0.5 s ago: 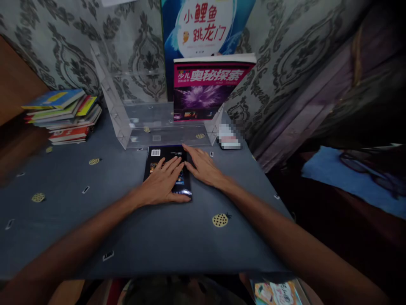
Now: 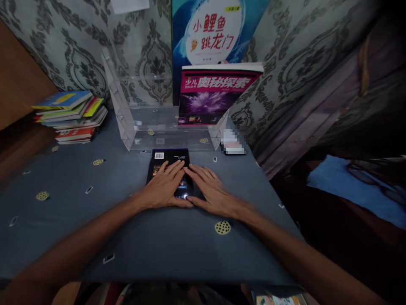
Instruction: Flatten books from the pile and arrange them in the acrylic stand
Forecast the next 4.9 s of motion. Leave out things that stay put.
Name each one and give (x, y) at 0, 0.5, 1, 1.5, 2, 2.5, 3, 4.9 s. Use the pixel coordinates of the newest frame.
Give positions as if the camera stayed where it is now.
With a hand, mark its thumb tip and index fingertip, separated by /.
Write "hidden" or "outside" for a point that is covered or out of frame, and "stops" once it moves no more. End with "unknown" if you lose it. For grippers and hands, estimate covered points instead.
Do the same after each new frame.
black book with colorful thumbnails: (169, 176) (169, 176) (169, 176) (170, 177) (175, 170) (183, 168) (205, 190) (209, 83)
left hand: (194, 208)/(188, 168) (173, 171)/(169, 159) (161, 162)/(159, 155) (155, 156)/(155, 153) (154, 149)/(156, 145) (165, 170)/(164, 144) (186, 195)/(192, 184) (181, 97)/(181, 91)
right hand: (185, 197)/(182, 168) (186, 212)/(182, 172) (186, 213)/(183, 173) (186, 213)/(185, 168) (194, 186)/(198, 152) (204, 172)/(200, 166) (209, 184)/(202, 175) (222, 95)/(220, 90)

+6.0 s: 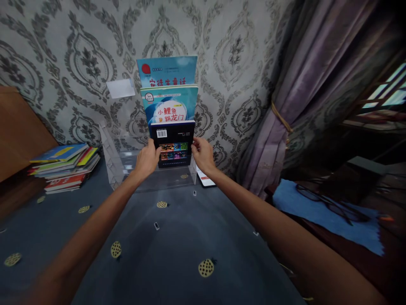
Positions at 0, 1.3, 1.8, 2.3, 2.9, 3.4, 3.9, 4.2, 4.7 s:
left hand: (160, 148)/(158, 145) (161, 148)/(156, 146) (161, 147)/(157, 145) (161, 149)/(156, 147) (161, 154)/(156, 150) (159, 168)/(155, 154) (140, 187)/(143, 177) (130, 183)/(134, 176) (92, 176)/(93, 172)
right hand: (193, 146)/(188, 139) (196, 148)/(190, 136) (195, 149)/(190, 136) (196, 153)/(191, 141) (195, 166)/(193, 151) (192, 194)/(183, 188) (188, 199)/(179, 198) stops

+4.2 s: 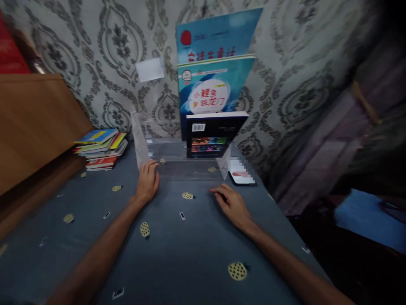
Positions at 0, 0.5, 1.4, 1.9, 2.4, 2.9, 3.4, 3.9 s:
left hand: (156, 171)/(160, 165) (121, 160)/(122, 157) (130, 172)/(130, 173) (131, 173)/(132, 173) (127, 166)/(129, 166) (112, 148)/(109, 142) (108, 141)/(102, 141) (102, 143)/(101, 143)
right hand: (215, 193)/(207, 193) (214, 193)/(207, 194) (215, 195)/(206, 194) (202, 196)/(195, 196) (173, 200)/(166, 200) stops

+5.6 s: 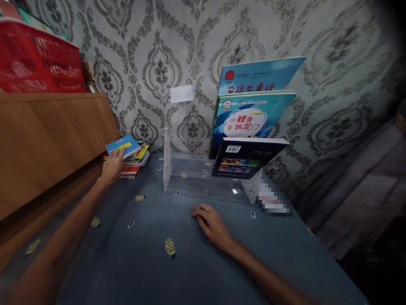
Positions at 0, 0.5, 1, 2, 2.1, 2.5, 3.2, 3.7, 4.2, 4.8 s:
blue book with yellow patch: (123, 147) (137, 165) (146, 191) (144, 217) (147, 224) (174, 258) (224, 256) stops
left hand: (123, 158)/(125, 149) (128, 179)/(137, 169) (137, 211)/(145, 198) (146, 195)/(147, 187) (148, 201)/(150, 193) (175, 223)/(178, 211) (198, 210)/(204, 204) (199, 213)/(207, 216) (200, 214)/(207, 215) (202, 217)/(215, 213)
right hand: (198, 216)/(191, 219) (198, 217)/(191, 219) (198, 217)/(190, 218) (198, 217)/(191, 217) (202, 217)/(194, 218) (226, 222)/(217, 219) (243, 224)/(233, 217) (218, 224)/(209, 214) (238, 223)/(226, 217) (241, 219)/(230, 215)

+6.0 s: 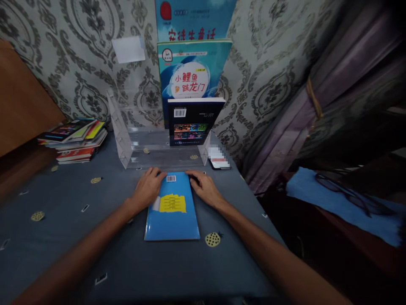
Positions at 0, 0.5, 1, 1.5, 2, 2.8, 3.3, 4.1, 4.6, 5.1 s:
blue book with yellow patch: (172, 204) (166, 202) (160, 200) (157, 197) (157, 196) (157, 196) (157, 196) (157, 196) (159, 200) (164, 192)
left hand: (161, 180)/(167, 176) (167, 198)/(172, 184) (187, 202)/(177, 186) (185, 202)/(178, 190) (185, 199)/(179, 195) (183, 195)/(178, 197) (183, 196)/(179, 198) (185, 203)/(179, 196) (169, 189)/(173, 180) (166, 179)/(163, 171)
right hand: (191, 179)/(183, 173) (193, 179)/(186, 173) (195, 177)/(188, 174) (192, 182)/(184, 181) (194, 181)/(186, 178) (197, 179)/(189, 175) (198, 178)/(190, 174) (194, 187)/(185, 185) (191, 190)/(183, 187) (188, 180)/(181, 174)

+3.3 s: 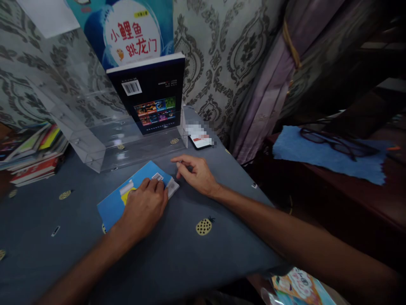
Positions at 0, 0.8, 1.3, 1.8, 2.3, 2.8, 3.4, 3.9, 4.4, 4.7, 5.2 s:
blue book with yellow patch: (136, 197) (136, 197) (139, 200) (145, 188) stops
left hand: (164, 189)/(162, 191) (169, 195)/(162, 189) (149, 184)/(153, 173) (144, 174)/(141, 166) (153, 189)/(153, 182) (165, 211)/(166, 199) (165, 212)/(166, 200) (163, 209)/(167, 202) (163, 210)/(168, 202) (167, 214)/(168, 199) (164, 213)/(164, 203)
right hand: (177, 164)/(168, 162) (175, 176)/(165, 176) (173, 180)/(164, 178) (169, 169)/(160, 165) (166, 172)/(158, 165) (170, 190)/(159, 186) (171, 188)/(159, 186) (170, 189)/(160, 188) (170, 191)/(159, 189) (175, 199)/(162, 194) (176, 202)/(163, 199)

